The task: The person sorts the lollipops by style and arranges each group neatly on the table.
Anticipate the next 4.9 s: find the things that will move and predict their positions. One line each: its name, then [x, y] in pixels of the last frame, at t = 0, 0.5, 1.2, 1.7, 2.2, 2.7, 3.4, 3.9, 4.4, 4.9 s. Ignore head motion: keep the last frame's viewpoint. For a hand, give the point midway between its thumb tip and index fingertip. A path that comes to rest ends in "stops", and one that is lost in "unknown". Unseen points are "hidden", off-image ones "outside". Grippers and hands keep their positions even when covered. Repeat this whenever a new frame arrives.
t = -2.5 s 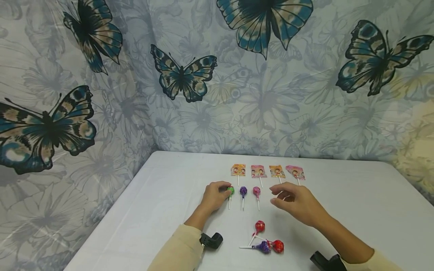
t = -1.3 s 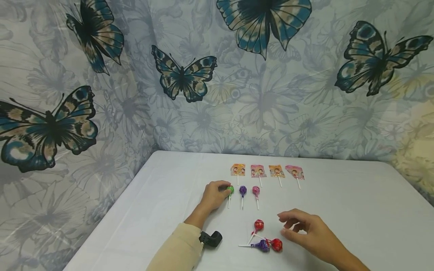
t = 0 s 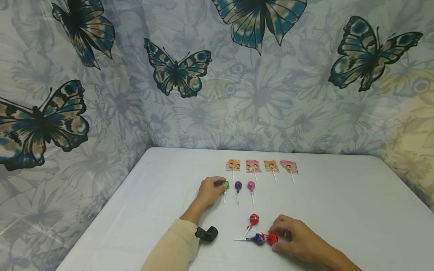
red round lollipop: [271, 238] [272, 229] [279, 226] [280, 222] [282, 214] [279, 197] [271, 184] [266, 184] stops
right hand: [276, 243] [276, 233] [278, 225] [281, 221] [285, 212] [283, 196] [275, 184] [270, 184] stops

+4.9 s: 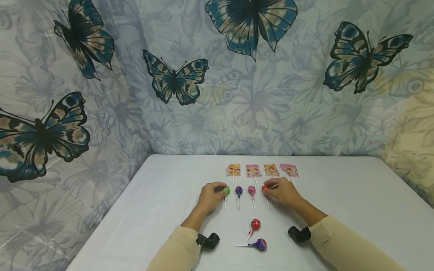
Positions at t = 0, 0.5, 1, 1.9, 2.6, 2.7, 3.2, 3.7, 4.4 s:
right hand: [270, 190] [270, 190] [269, 190] [269, 189] [273, 189] [274, 188] [276, 193] [279, 204] [272, 225]

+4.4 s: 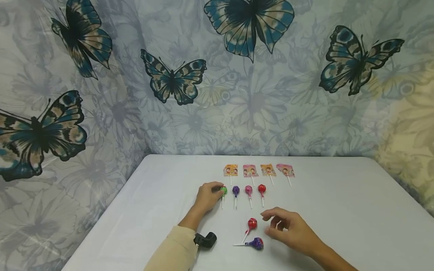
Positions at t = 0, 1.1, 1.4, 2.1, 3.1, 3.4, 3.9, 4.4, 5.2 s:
purple round lollipop: [256, 244] [256, 244] [256, 245] [260, 239] [264, 230] [265, 228] [270, 219] [278, 207] [280, 191]
right hand: [269, 224] [262, 247] [262, 247] [264, 238] [266, 232] [267, 229] [274, 219] [282, 208] [285, 191]

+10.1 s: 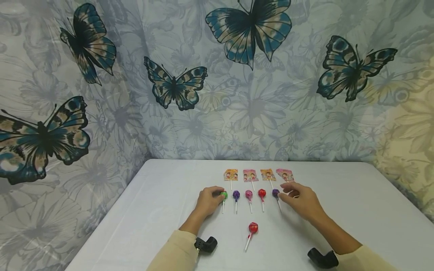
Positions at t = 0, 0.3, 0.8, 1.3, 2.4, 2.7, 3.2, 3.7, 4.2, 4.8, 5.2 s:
red round lollipop: [253, 230] [253, 230] [253, 230] [253, 230] [253, 230] [251, 228] [252, 230] [252, 230] [254, 231] [256, 225] [257, 222]
right hand: [286, 192] [286, 194] [284, 198] [275, 200] [257, 224] [256, 225] [256, 231] [255, 231] [256, 233] [258, 226] [261, 222]

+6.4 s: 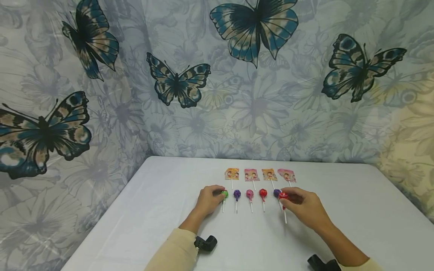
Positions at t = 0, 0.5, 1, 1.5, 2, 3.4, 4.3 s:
red round lollipop: [283, 196] [292, 190] [294, 189] [293, 191] [291, 193] stops
right hand: [287, 197] [297, 188] [299, 188] [299, 191] [297, 194] [297, 192] [300, 192]

